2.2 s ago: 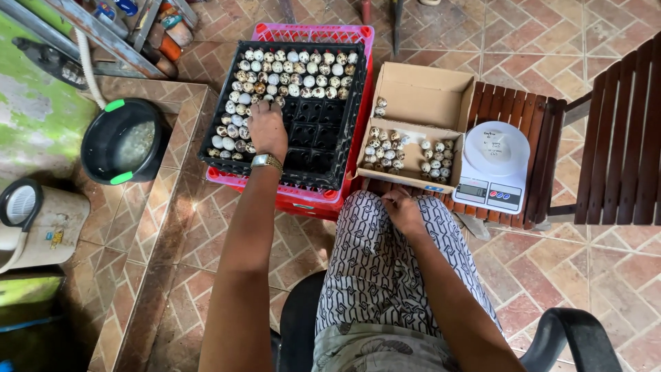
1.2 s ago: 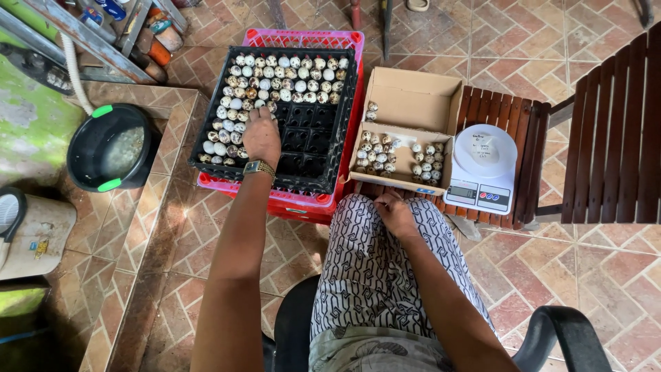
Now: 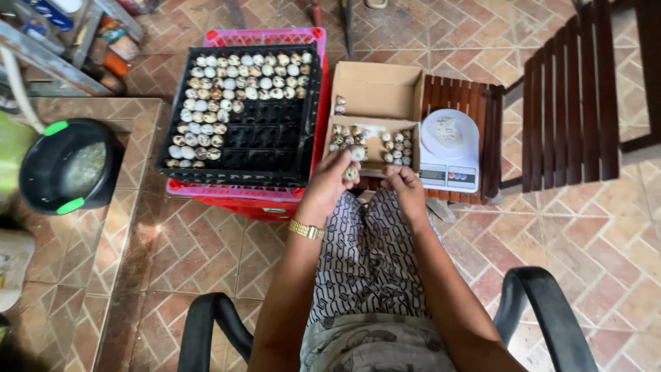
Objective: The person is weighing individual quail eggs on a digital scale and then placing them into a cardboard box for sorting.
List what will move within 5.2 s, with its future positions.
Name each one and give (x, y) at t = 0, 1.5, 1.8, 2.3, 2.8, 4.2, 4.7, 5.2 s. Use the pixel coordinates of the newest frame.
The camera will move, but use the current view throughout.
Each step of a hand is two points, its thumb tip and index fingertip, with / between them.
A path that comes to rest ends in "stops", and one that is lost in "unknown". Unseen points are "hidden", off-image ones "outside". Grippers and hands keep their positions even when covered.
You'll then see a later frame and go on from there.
pale lightly speckled quail egg: (357, 153) (472, 133) (457, 135) (449, 136) (447, 142) stops
dark-spotted quail egg: (351, 174) (364, 211) stops
left hand: (347, 150)/(354, 152) (360, 196)/(372, 195) (362, 192)/(372, 190) (363, 192)/(370, 190) (361, 194)/(369, 191) (357, 205)/(369, 204) stops
right hand: (387, 171)/(382, 171) (461, 130)/(469, 132) (452, 135)/(458, 134) (451, 138)/(456, 135) (414, 168)/(413, 166) (355, 223)/(361, 207) stops

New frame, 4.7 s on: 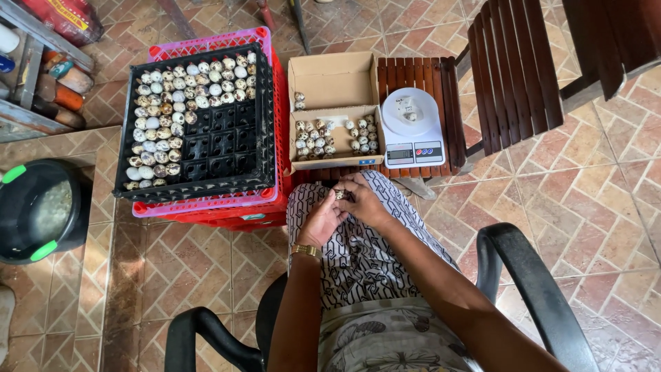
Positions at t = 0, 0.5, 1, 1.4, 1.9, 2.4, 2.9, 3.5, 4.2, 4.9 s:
pale lightly speckled quail egg: (411, 117) (411, 117) (411, 117) (411, 117) (411, 117) (413, 110) (414, 108) (414, 111) (414, 80) (343, 129)
dark-spotted quail egg: (340, 193) (340, 192) (339, 191) (336, 186) (338, 181) (340, 175) (344, 171) (344, 171) (341, 174) hidden
left hand: (333, 188)/(343, 189) (334, 187)/(346, 185) (331, 183)/(343, 185) (330, 182)/(338, 185) (330, 177)/(339, 180) (332, 171)/(340, 175) (337, 167)/(342, 173) stops
right hand: (333, 205)/(335, 189) (333, 206)/(335, 189) (336, 200)/(339, 182) (412, 126)/(415, 125) (431, 100)/(435, 99) (420, 108)/(433, 106) (413, 111)/(431, 104) (412, 115)/(433, 105) (407, 88)/(415, 87) (345, 138)/(352, 129)

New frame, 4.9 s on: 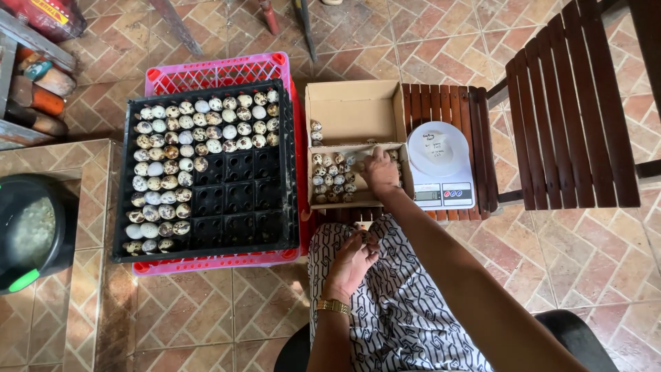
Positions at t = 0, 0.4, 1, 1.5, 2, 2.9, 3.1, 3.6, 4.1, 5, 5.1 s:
pale lightly speckled quail egg: (359, 166) (366, 167) (370, 177) stops
dark-spotted quail egg: hidden hidden (365, 245) (369, 251) (369, 251) (369, 248) (388, 225) (453, 156) (438, 154) (446, 168) (446, 168)
left hand: (360, 232)/(365, 237) (361, 234)/(366, 238) (365, 242)/(376, 244) (370, 253)/(377, 256) (370, 253)/(376, 253) (367, 250)/(378, 243) (360, 245)/(375, 246) (366, 247)/(375, 245) (368, 243)/(375, 241) (358, 252)/(368, 248) (361, 252)/(371, 247)
right hand: (360, 176)/(369, 165) (363, 174)/(372, 163) (365, 245)/(367, 231) (363, 264)/(365, 248) (362, 267)/(365, 249) (363, 268)/(368, 251) (385, 230)/(391, 222) (443, 157)/(453, 154) (441, 158)/(450, 156) (342, 269)/(346, 256) (345, 266)/(347, 251)

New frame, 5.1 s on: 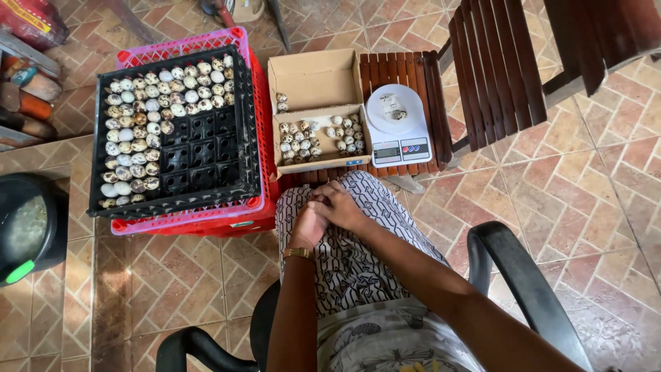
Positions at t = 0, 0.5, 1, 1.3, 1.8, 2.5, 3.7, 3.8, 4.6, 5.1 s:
dark-spotted quail egg: (399, 114) (399, 114) (399, 114) (399, 114) (399, 114) (399, 114) (399, 114) (399, 114) (403, 100) (330, 115)
left hand: (321, 189)/(332, 185) (324, 189)/(334, 183) (325, 190)/(334, 183) (327, 189)/(334, 184) (327, 189)/(334, 183) (325, 189)/(332, 186) (330, 185)/(331, 189) stops
right hand: (309, 206)/(312, 194) (312, 209)/(315, 197) (313, 208)/(315, 197) (312, 208)/(315, 197) (313, 207)/(315, 196) (313, 206)/(315, 195) (414, 104)/(415, 101) (413, 105)/(415, 103) (403, 104)/(415, 96) (338, 127)/(342, 119)

